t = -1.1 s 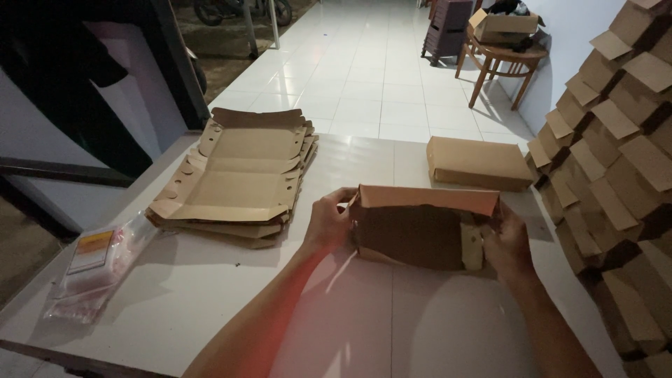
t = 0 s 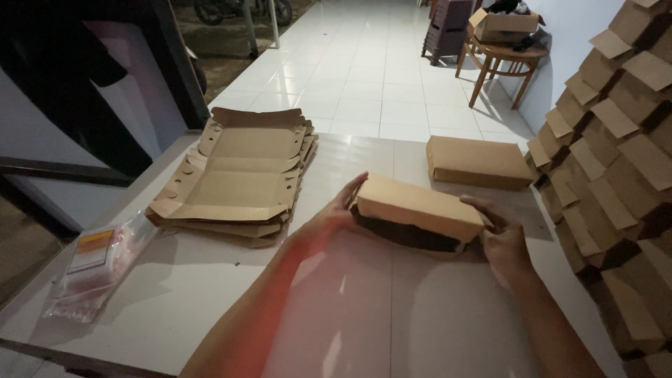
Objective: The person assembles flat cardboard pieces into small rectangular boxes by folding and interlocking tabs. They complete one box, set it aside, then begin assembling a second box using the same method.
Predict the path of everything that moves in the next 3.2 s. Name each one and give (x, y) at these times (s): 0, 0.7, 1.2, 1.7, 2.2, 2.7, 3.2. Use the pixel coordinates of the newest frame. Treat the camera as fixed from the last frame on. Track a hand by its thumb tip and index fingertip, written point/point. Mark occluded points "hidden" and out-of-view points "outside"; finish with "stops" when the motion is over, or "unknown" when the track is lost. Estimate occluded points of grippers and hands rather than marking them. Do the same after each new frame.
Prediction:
brown cardboard box: (417, 215) (403, 213) (409, 211) (402, 213) (402, 203) (410, 198) (409, 197)
left hand: (353, 229)/(362, 172) (367, 221)/(358, 172) (366, 207)/(357, 172) (366, 211)/(348, 166) (372, 207)/(363, 178) (375, 213)/(375, 194) (374, 208)/(368, 185)
right hand: (479, 222)/(467, 197) (462, 222)/(452, 210) (452, 226)/(442, 200) (440, 240)/(431, 204) (421, 241)/(421, 204) (414, 234)/(411, 201) (418, 228)/(416, 194)

